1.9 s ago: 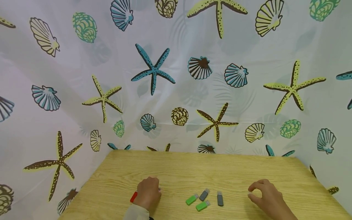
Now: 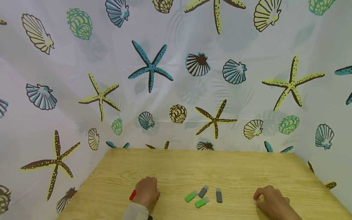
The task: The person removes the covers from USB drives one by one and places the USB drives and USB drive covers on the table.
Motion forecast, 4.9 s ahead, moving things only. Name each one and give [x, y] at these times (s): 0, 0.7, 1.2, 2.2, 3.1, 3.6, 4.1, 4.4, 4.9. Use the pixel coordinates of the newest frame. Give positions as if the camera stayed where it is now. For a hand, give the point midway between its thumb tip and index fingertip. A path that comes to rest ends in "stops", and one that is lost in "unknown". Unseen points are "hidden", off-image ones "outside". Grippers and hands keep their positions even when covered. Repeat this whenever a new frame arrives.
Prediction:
green USB drive: [190, 197] [190, 197] [190, 197] [190, 197] [190, 197] [190, 196] [193, 196] [197, 202] [201, 205]
clear USB cover: [195, 193] [195, 193] [195, 193] [195, 193] [195, 193] [194, 194] [199, 195] [205, 201] [209, 205]
left hand: [157, 188] [158, 188] [161, 186] [177, 185] [190, 193] [187, 194] [192, 194] [198, 198] [201, 201]
right hand: [251, 196] [254, 197] [252, 195] [241, 193] [225, 195] [219, 197] [214, 199] [209, 199] [205, 201]

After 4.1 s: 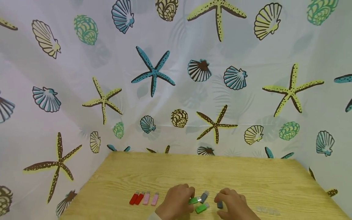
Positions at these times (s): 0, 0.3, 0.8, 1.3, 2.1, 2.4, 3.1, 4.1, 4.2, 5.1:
green USB drive: [194, 200] [198, 206] [202, 209] stops
clear USB cover: [200, 199] [206, 205] [210, 209] stops
left hand: [193, 199] [199, 203] [202, 206] [205, 205] [206, 206] [208, 208] [204, 211] [203, 207] stops
right hand: [214, 204] [210, 204] [206, 206] [206, 206] [204, 206] [203, 210] [204, 209] stops

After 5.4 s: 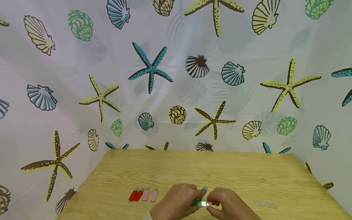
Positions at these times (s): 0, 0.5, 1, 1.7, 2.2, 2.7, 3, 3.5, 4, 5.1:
green USB drive: [199, 204] [193, 198] [181, 188] [168, 189] [167, 191] [166, 193] [165, 197] [164, 198] [162, 199] [161, 200]
clear USB cover: [207, 204] [213, 201] [218, 197] [228, 192] [242, 189] [247, 196] hidden hidden hidden hidden
left hand: [200, 201] [196, 195] [183, 188] [170, 189] [168, 189] [168, 191] [167, 191] [167, 191] [165, 191] [165, 187]
right hand: [205, 202] [209, 198] [213, 194] [224, 190] [237, 188] [244, 192] stops

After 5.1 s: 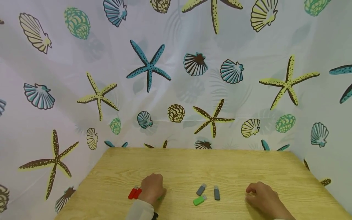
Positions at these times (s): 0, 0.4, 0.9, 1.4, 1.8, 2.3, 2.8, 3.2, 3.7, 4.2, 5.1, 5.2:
clear USB cover: [205, 197] [205, 197] [205, 197] [205, 197] [204, 199] [204, 198] [206, 202] [208, 205] hidden hidden hidden hidden
left hand: [164, 185] [172, 185] [184, 188] [193, 193] [198, 198] [198, 199] [199, 199] [201, 202] [201, 199] [202, 200] stops
right hand: [243, 191] [238, 190] [229, 192] [222, 193] [218, 195] [211, 198] [208, 198] [205, 200] stops

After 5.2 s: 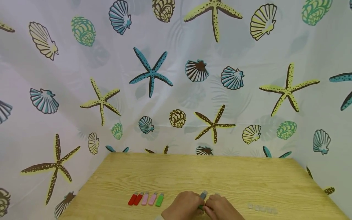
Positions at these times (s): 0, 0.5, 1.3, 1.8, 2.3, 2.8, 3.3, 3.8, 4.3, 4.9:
green USB drive: [200, 208] [199, 208] [196, 203] [192, 197] [185, 191] [180, 192] [178, 190] [177, 189] [174, 192] [170, 198]
clear USB cover: hidden hidden [204, 206] [205, 205] [210, 202] [212, 199] [215, 197] [217, 196] [219, 196] [228, 194]
left hand: [202, 209] [199, 206] [196, 203] [193, 198] [187, 192] [183, 188] [181, 187] [180, 185] [177, 187] [172, 191]
right hand: [204, 206] [204, 205] [203, 202] [203, 203] [207, 199] [210, 197] [213, 195] [214, 195] [218, 195] [224, 192]

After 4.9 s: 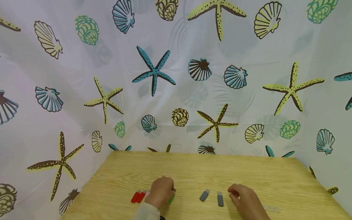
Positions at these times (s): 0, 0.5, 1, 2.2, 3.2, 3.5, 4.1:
clear USB cover: [230, 193] [237, 192] [243, 195] [244, 202] hidden hidden hidden
left hand: [175, 189] [174, 190] [174, 191] [173, 191] [198, 191] [203, 190] [206, 191]
right hand: [227, 191] [234, 189] [240, 192] [241, 197] [238, 195] [231, 196] [222, 198]

